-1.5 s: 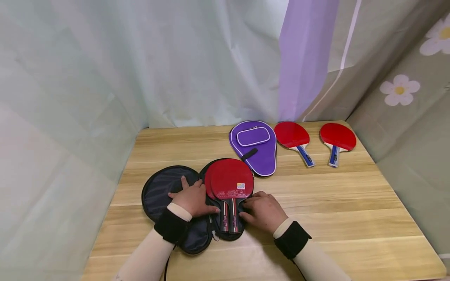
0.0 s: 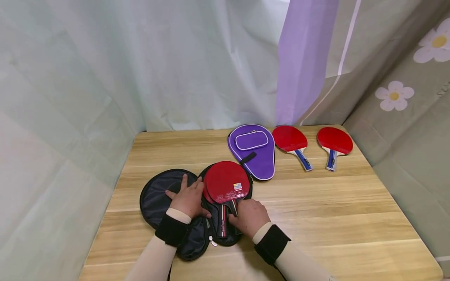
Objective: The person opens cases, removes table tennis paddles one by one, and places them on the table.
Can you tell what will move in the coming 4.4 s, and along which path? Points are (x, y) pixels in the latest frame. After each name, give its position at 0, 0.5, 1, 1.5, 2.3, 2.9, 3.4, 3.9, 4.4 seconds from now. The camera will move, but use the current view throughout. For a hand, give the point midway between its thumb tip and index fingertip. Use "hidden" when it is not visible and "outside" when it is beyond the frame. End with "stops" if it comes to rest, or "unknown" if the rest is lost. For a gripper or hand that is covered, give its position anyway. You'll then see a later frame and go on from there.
red paddle with dark handle and white sticker: (229, 189) (229, 188) (230, 189) (240, 184) (296, 171) (330, 175) (350, 179) (362, 182) (363, 183)
right hand: (229, 218) (231, 215) (233, 215) (243, 212) (290, 200) (319, 202) (338, 206) (348, 207) (351, 208)

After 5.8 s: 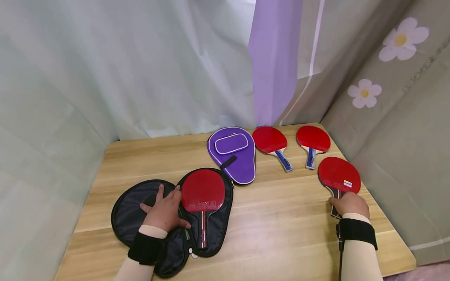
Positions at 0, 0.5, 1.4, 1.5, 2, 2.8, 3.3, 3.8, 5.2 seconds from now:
red paddle with dark handle, no sticker: (203, 198) (203, 198) (203, 198) (203, 198) (203, 195) (204, 194) (205, 194) (206, 193) (279, 185)
right hand: (330, 207) (330, 201) (240, 195) (233, 198) (201, 218) (198, 216) (202, 221) (211, 216) (281, 214)

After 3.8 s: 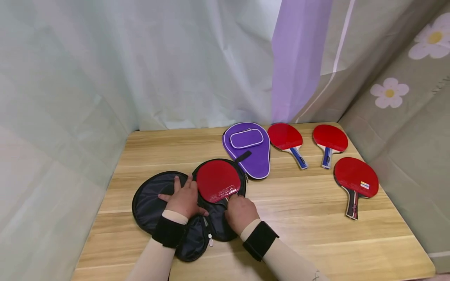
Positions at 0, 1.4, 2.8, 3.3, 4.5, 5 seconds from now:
red paddle with dark handle, no sticker: (220, 186) (293, 182) (297, 183) stops
right hand: (224, 208) (294, 211) (303, 208) (302, 207) (210, 202) (207, 206)

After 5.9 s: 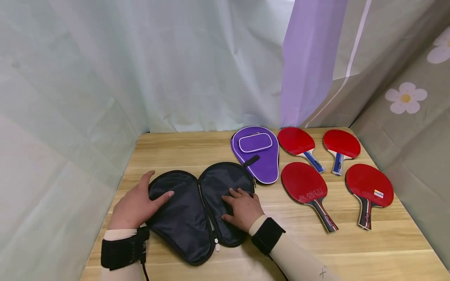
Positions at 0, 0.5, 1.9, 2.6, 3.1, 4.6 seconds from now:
olive green paddle case with black lining: (200, 210) (210, 206) (227, 200) (221, 201) (215, 197) (207, 159)
left hand: (154, 182) (171, 176) (216, 197) (210, 198) (218, 221) (210, 182)
right hand: (215, 208) (216, 208) (238, 208) (223, 219) (219, 213) (241, 213)

